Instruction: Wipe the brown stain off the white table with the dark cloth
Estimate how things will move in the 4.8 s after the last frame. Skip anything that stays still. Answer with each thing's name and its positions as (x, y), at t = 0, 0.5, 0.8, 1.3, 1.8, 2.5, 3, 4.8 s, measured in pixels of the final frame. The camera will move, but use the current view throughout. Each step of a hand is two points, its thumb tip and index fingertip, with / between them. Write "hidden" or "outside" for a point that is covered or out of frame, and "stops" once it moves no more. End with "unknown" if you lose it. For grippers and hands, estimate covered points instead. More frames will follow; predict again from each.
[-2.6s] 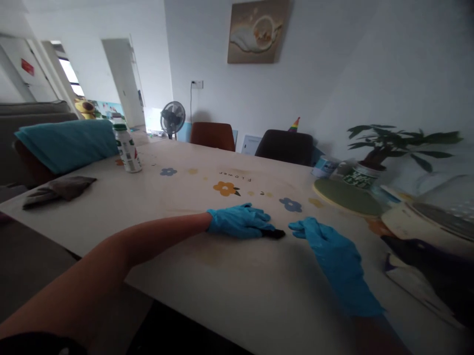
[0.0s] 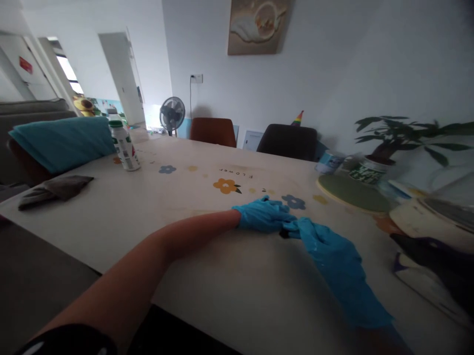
small black cloth: (284, 233) (282, 229) (281, 226) (232, 205) (294, 215) (269, 207) (234, 197) (239, 200)
left hand: (285, 226)/(292, 222) (306, 230)/(311, 227) (270, 224)/(279, 219) (222, 204)/(231, 198) (293, 212)/(301, 209) (258, 206)/(266, 203) (227, 195)/(233, 192) (236, 198)/(244, 193)

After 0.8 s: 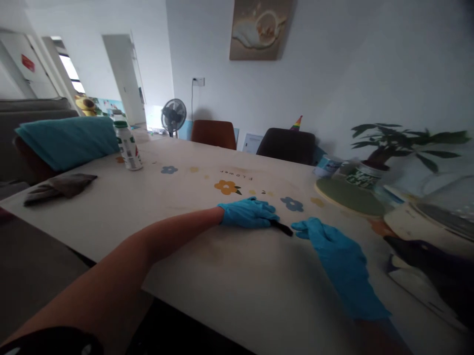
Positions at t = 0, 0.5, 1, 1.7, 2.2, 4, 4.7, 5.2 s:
small black cloth: (280, 227) (232, 206) (293, 217) (268, 208) (234, 198) (240, 201) (297, 208) (225, 181)
left hand: (269, 224)/(277, 220) (222, 204)/(231, 199) (291, 214)/(299, 211) (257, 207)/(265, 204) (228, 196)/(233, 193) (236, 199)/(244, 195) (295, 204)/(296, 203) (218, 180)/(222, 177)
right hand: (307, 227)/(294, 229) (298, 222)/(289, 228) (303, 224)/(292, 230) (304, 222)/(293, 229) (295, 224)/(285, 230) (298, 219)/(285, 228) (304, 224)/(290, 229) (306, 221)/(293, 229)

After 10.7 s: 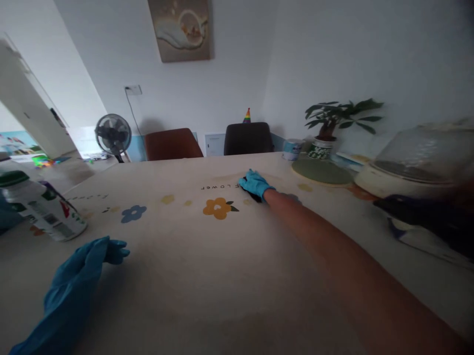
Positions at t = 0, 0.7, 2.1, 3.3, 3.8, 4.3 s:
small black cloth: (255, 195) (172, 219) (154, 222) (290, 213) (286, 201) (215, 180)
left hand: (100, 247)/(111, 249) (101, 235)/(107, 247) (96, 234)/(104, 232) (90, 243)/(99, 238) unknown
right hand: (240, 181)/(245, 175) (170, 228)/(159, 212) (137, 231)/(148, 219) (281, 215)/(275, 201) (268, 186)/(272, 178) (210, 184)/(212, 173)

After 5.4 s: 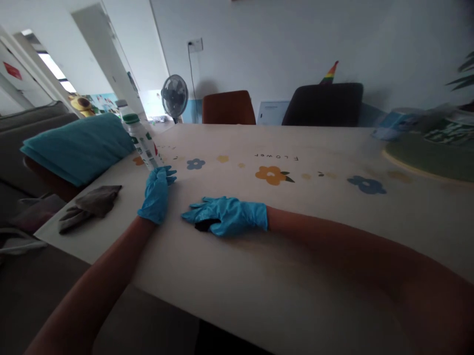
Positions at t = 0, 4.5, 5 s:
small black cloth: (207, 225) (359, 200) (339, 168)
right hand: (210, 230)/(181, 218) (359, 200)/(347, 195) (323, 169)/(329, 164)

